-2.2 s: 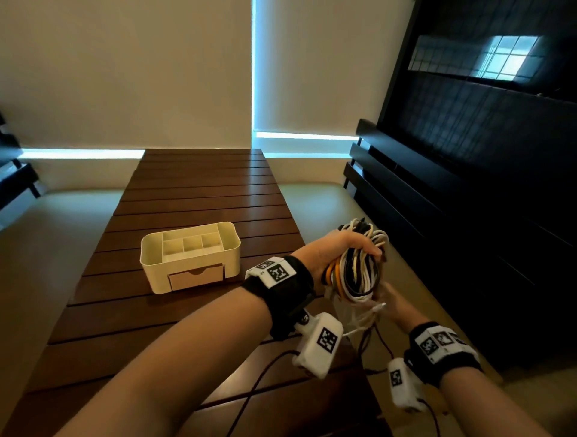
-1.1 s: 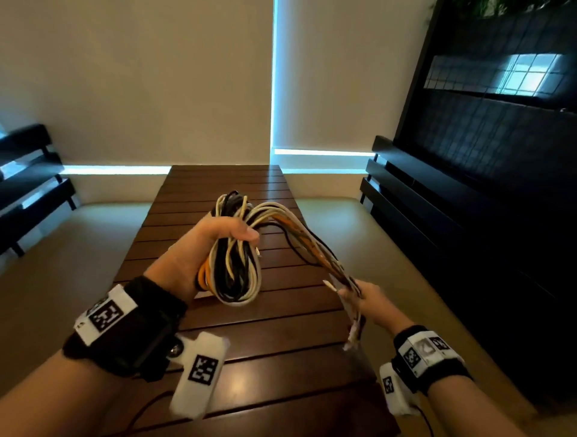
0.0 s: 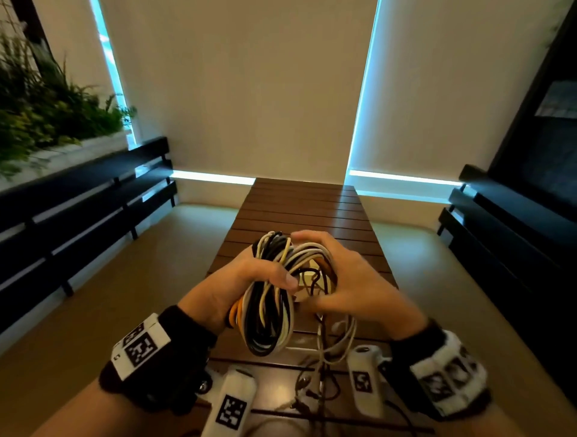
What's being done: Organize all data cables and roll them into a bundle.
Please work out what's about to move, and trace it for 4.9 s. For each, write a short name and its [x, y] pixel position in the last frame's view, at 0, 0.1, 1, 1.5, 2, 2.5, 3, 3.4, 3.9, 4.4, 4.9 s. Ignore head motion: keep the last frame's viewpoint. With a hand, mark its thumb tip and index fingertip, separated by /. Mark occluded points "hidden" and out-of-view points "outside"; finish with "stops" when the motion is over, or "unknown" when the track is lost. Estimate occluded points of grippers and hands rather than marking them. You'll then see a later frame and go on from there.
bundle of black, white and orange data cables: [273, 293] [268, 294] [281, 284] [280, 292] [284, 287] [286, 293] [279, 286] [286, 299] [291, 327] [294, 343] [238, 285]
left hand: [300, 287]/[321, 265] [294, 286]/[314, 269] [294, 260]/[291, 259] [293, 277]/[301, 278] [311, 263]/[296, 250] [324, 298]/[294, 243] [301, 273]/[294, 265] [301, 286]/[291, 274] [308, 320]/[311, 295] [311, 342]/[317, 325] [253, 262]/[253, 265]
right hand: [294, 307]/[290, 238] [293, 287]/[284, 258] [307, 264]/[298, 262] [287, 278]/[293, 260] [309, 270]/[290, 259] [324, 267]/[281, 267] [274, 367]/[277, 361] [273, 374]/[273, 370] [315, 319]/[307, 315] [328, 333]/[330, 333] [351, 333]/[358, 337]

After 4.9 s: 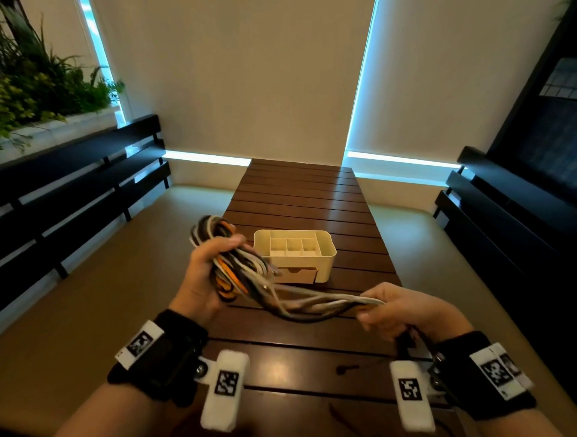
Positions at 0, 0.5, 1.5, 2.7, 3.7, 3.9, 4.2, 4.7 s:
bundle of black, white and orange data cables: [236, 266] [289, 322] [299, 338] [288, 319] [282, 348] [284, 352] [267, 325] [285, 305]
left hand: [252, 242]/[251, 245] [305, 309]/[298, 296] [319, 325]/[325, 312] [299, 317]/[302, 315] [307, 356]/[313, 327] [304, 364]/[319, 331] [284, 344]/[291, 320] [307, 291]/[302, 264]
right hand: [351, 313]/[358, 317] [340, 288]/[342, 289] [315, 293]/[311, 291] [313, 277]/[311, 265] [326, 324]/[313, 259] [308, 348]/[290, 247] [307, 312]/[310, 310] [305, 271]/[295, 251]

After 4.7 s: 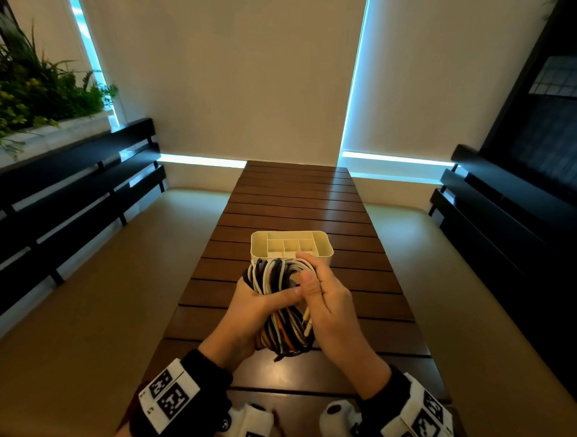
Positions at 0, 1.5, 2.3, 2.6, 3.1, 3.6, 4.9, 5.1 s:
bundle of black, white and orange data cables: [283, 306] [283, 297] [283, 300] [266, 298] [277, 312] [272, 307] [281, 295] [280, 289]
left hand: [305, 291]/[299, 265] [299, 278]/[303, 268] [284, 273]/[289, 274] [264, 271]/[271, 269] [285, 297]/[293, 291] [281, 291]/[293, 282] [302, 277]/[305, 269] [300, 273]/[297, 273]
right hand: [303, 272]/[292, 252] [362, 239]/[340, 203] [307, 279]/[303, 278] [323, 261]/[319, 261] [332, 244]/[332, 242] [290, 289]/[288, 272] [298, 285]/[294, 263] [323, 253]/[327, 250]

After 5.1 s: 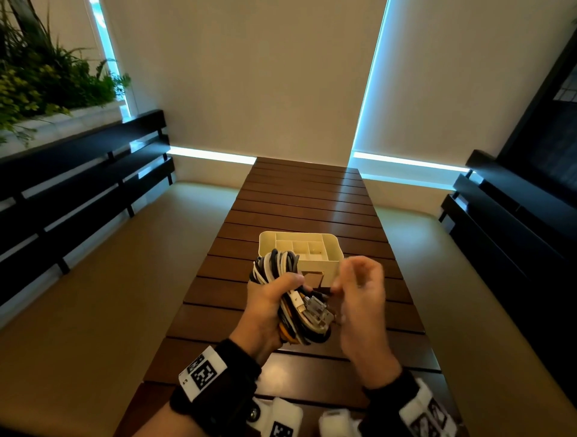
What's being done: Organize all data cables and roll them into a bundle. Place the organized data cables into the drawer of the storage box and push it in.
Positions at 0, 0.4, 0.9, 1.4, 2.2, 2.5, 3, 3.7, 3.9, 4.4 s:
bundle of black, white and orange data cables: [291, 299] [274, 298] [277, 304] [292, 331] [306, 325] [307, 319] [305, 318] [322, 375] [322, 377] [322, 383]
cream storage box with compartments: [301, 256] [300, 253] [304, 282] [321, 318] [326, 321] [325, 318] stops
small pink drawer: [306, 278] [294, 276] [304, 310] [318, 358] [327, 356] [327, 366] [328, 392] [330, 400] [330, 401] [322, 405]
left hand: [314, 283]/[310, 282] [286, 279]/[289, 286] [289, 292]/[285, 281] [319, 338]/[299, 309] [323, 330]/[312, 299] [319, 325]/[310, 291] [328, 326]/[312, 297] [339, 403]/[338, 361] stops
right hand: [340, 264]/[343, 259] [310, 268]/[305, 259] [305, 297]/[305, 299] [329, 352]/[323, 336] [316, 361]/[314, 357] [315, 381]/[312, 383] [316, 429]/[316, 430] [325, 435]/[322, 436] [327, 434]/[321, 433] [338, 398]/[339, 369]

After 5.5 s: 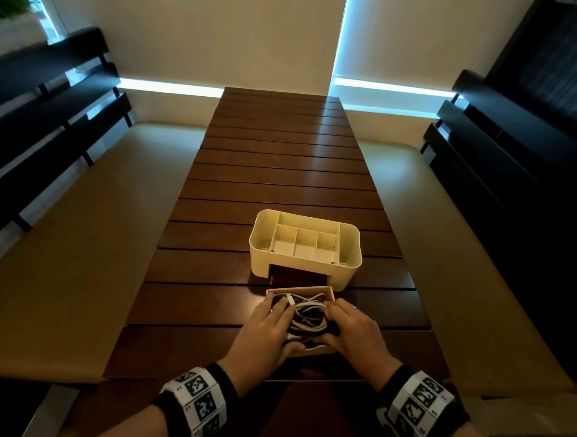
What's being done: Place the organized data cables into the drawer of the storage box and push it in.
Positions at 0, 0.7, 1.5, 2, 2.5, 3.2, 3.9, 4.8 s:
bundle of black, white and orange data cables: [303, 318] [304, 327] [299, 330] [295, 330] [298, 328] [300, 327] [301, 326] [315, 325]
small pink drawer: [302, 321] [302, 321] [302, 321] [302, 321] [302, 321] [300, 327] [302, 326] [314, 325]
left hand: [306, 356]/[288, 323] [290, 345]/[297, 296] [297, 337]/[304, 302] [288, 363]/[288, 305] [287, 345]/[288, 336] [276, 341]/[290, 323] [296, 363]/[281, 328] [308, 355]/[311, 316]
right hand: [312, 344]/[319, 323] [318, 336]/[311, 296] [309, 330]/[307, 303] [314, 352]/[303, 319] [311, 360]/[309, 324] [318, 385]/[305, 335] [318, 340]/[311, 333] [323, 374]/[316, 344]

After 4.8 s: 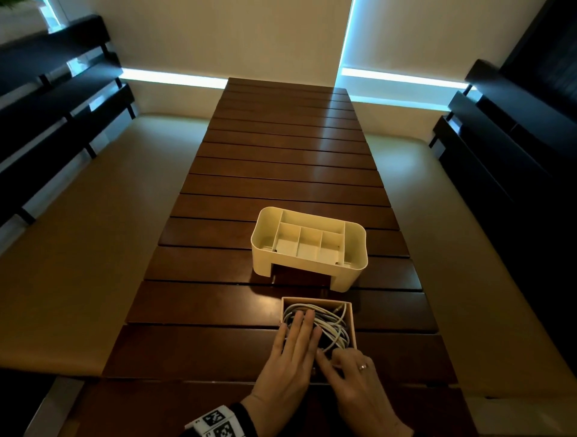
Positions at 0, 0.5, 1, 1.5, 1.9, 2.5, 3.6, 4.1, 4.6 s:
bundle of black, white and orange data cables: [317, 328] [316, 330] [314, 325] [311, 323] [295, 302] [296, 309] [297, 319] [294, 318] [292, 325]
cream storage box with compartments: [309, 246] [309, 246] [309, 246] [309, 246] [305, 251] [298, 264] [294, 283] [294, 283] [296, 290]
small pink drawer: [317, 332] [316, 330] [314, 329] [313, 327] [297, 306] [296, 318] [297, 326] [294, 325] [293, 330]
left hand: [310, 359]/[314, 319] [304, 368]/[306, 326] [323, 380]/[327, 320] [310, 360]/[328, 320] [297, 341]/[312, 294] [299, 334]/[308, 292] [291, 340]/[304, 327] [285, 350]/[291, 328] [292, 375]/[290, 333]
right hand: [325, 379]/[319, 348] [345, 370]/[340, 367] [329, 376]/[330, 359] [332, 280]/[331, 214] [330, 287]/[335, 222] [328, 296]/[322, 229] [329, 318]/[318, 243] [330, 318]/[318, 243] [331, 326]/[319, 249]

